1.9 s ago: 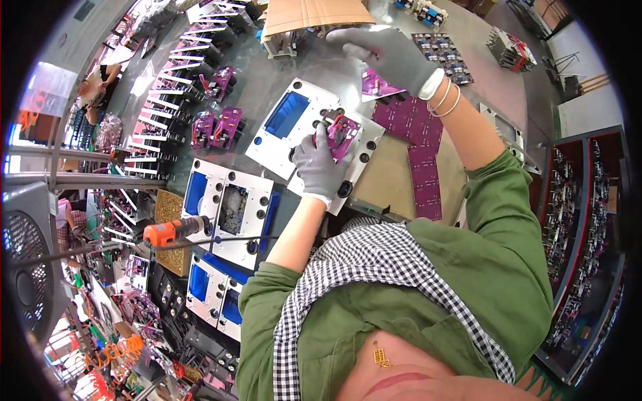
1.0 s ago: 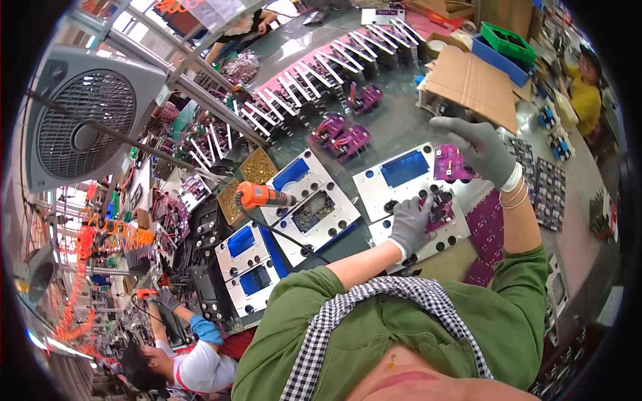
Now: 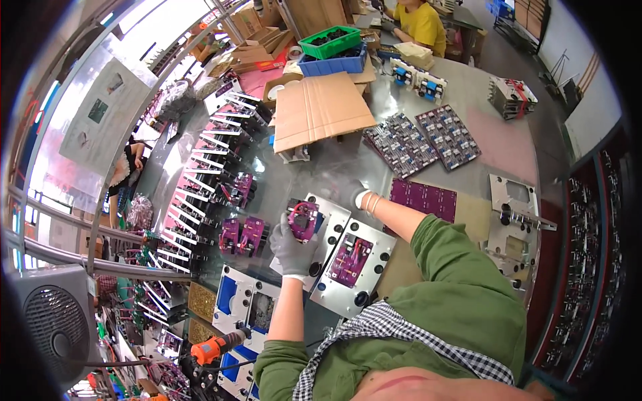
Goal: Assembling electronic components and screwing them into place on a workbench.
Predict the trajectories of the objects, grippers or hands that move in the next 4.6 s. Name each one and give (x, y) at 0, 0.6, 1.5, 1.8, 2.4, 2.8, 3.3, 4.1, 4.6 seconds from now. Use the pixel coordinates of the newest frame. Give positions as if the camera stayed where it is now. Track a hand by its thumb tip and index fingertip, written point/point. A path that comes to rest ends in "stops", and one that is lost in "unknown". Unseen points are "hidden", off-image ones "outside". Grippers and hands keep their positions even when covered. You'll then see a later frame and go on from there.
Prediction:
purple circuit board with wires: (230, 236) (230, 236) (230, 236) (228, 242) (230, 236) (200, 250) (239, 376) (262, 306) (262, 308)
purple circuit board with wires: (252, 237) (252, 237) (252, 237) (252, 237) (252, 237) (212, 236) (264, 341) (240, 276) (232, 282)
left hand: (313, 238)/(282, 214) (315, 246)/(292, 222) (298, 309)/(285, 299) (280, 361)/(275, 358) (253, 395)/(247, 390) (248, 392)/(242, 388) (254, 366)/(220, 349) (278, 313)/(247, 304) (278, 319)/(252, 307)
right hand: (320, 191)/(319, 172) (329, 212)/(337, 215) (235, 236)/(251, 219) (218, 234)/(227, 221) (222, 241)/(228, 238) (186, 236)/(190, 229) (230, 329)/(225, 329) (212, 268)/(196, 262) (210, 279)/(201, 272)

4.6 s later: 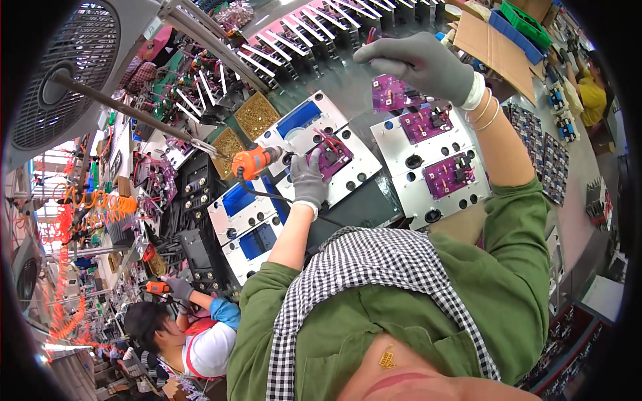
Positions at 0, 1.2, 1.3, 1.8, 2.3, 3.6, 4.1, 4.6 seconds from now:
purple circuit board with wires: (396, 93) (303, 121) (302, 123) (296, 125) stops
purple circuit board with wires: (379, 47) (379, 47) (379, 47) (382, 45) (371, 42) (267, 238) (266, 239) (258, 241)
left hand: (329, 179)/(315, 149) (302, 141)/(279, 111) (303, 148)/(281, 116) (308, 136)/(276, 117) (375, 178)/(372, 149) (271, 250)/(259, 220) (267, 250)/(261, 219) (253, 210)/(245, 193)
right hand: (372, 70)/(360, 58) (333, 118)/(333, 113) (333, 118)/(333, 114) (351, 52)/(361, 50) (365, 27)/(376, 35) (307, 226)/(309, 215) (306, 229)/(306, 221) (301, 229)/(299, 212)

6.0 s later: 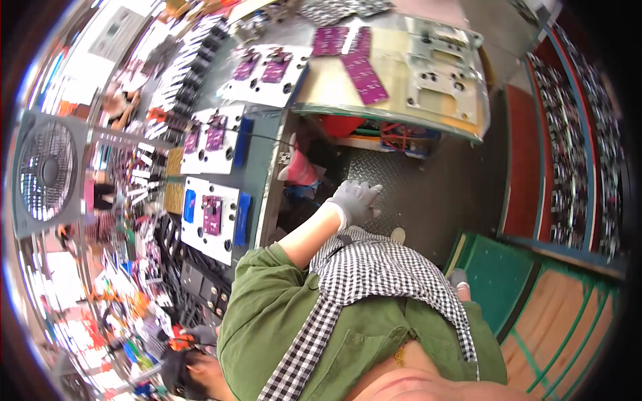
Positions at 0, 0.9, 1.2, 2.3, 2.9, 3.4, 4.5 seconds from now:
purple circuit board with wires: (147, 254) (147, 254) (147, 254) (153, 247) (198, 201) (191, 198) (190, 207)
left hand: (376, 214)/(377, 188) (144, 202)/(129, 196) (143, 222)/(136, 222) (137, 249)/(141, 242) (200, 202)/(189, 193) (200, 206)/(178, 194) (188, 195)/(188, 196)
right hand: (450, 271)/(449, 270) (329, 159)/(326, 157) (292, 156)/(288, 154) (219, 178)/(220, 173) (221, 182)/(219, 180) (222, 181)/(220, 178) (204, 169)/(200, 160)

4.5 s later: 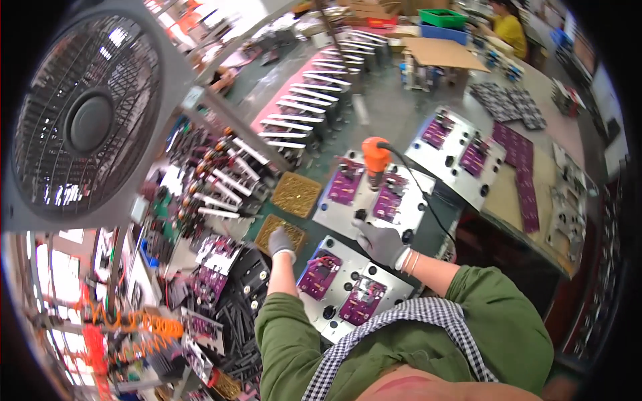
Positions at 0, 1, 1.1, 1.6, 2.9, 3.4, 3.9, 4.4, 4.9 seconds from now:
orange electric screwdriver: (375, 160) (534, 145) (577, 127) (554, 142) (372, 227) (362, 240) (349, 253) (352, 272) (342, 319)
handful of brass screws: hidden (279, 284) (338, 283) (473, 244) hidden hidden hidden (347, 333) hidden
left hand: (284, 233)/(283, 233) (251, 272)/(256, 272) (324, 268)/(326, 267) (459, 228)/(466, 227) (374, 300)/(356, 292) (375, 300)/(361, 292) (376, 296)/(363, 290) (336, 329)/(337, 319) (328, 338)/(335, 332)
right hand: (363, 237)/(358, 222) (524, 158)/(516, 136) (571, 125)/(563, 121) (568, 139)/(542, 124) (359, 254)/(345, 234) (349, 266)/(340, 247) (339, 276)/(332, 256) (337, 296)/(324, 280) (333, 340)/(300, 314)

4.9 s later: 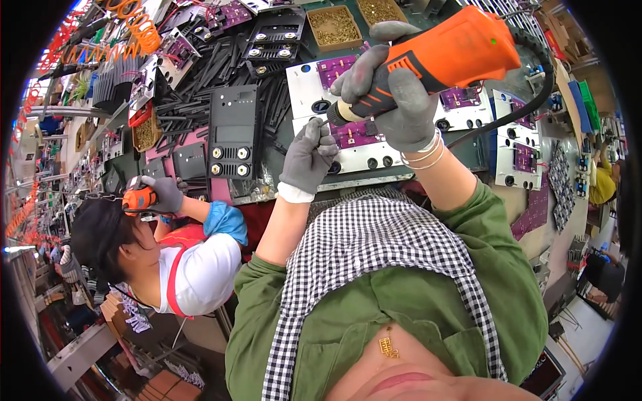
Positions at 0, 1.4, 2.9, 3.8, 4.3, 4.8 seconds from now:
orange electric screwdriver: (426, 64) (428, 67) (351, 82) (350, 98) (365, 61) (393, 77)
left hand: (306, 123)/(316, 125) (295, 110)/(316, 122) (336, 149)/(329, 145) (335, 149)/(329, 148) (302, 131)/(311, 133) (296, 123)/(316, 132)
right hand: (396, 70)/(374, 26) (412, 63)/(389, 21) (320, 103)/(319, 75) (313, 118)/(316, 93) (317, 87)/(321, 54) (348, 95)/(345, 48)

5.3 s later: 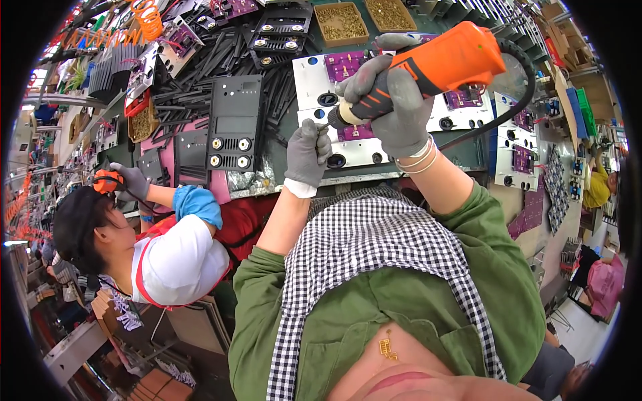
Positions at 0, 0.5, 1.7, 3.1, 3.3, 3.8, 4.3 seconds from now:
orange electric screwdriver: (421, 72) (411, 76) (361, 117) (458, 95) (466, 103) (457, 107) (440, 112)
handful of brass screws: hidden hidden (286, 156) (326, 156) (328, 155) (333, 154) (326, 155)
left hand: (304, 120)/(323, 131) (312, 125)/(329, 139) (279, 131)/(286, 130) (314, 122)/(333, 135) (333, 124)/(352, 135) (331, 138)/(343, 134) (321, 130)/(330, 133)
right hand: (385, 77)/(384, 44) (378, 78)/(374, 48) (322, 141)/(327, 107) (426, 94)/(420, 51) (427, 105)/(430, 69) (423, 108)/(434, 88) (402, 117)/(415, 99)

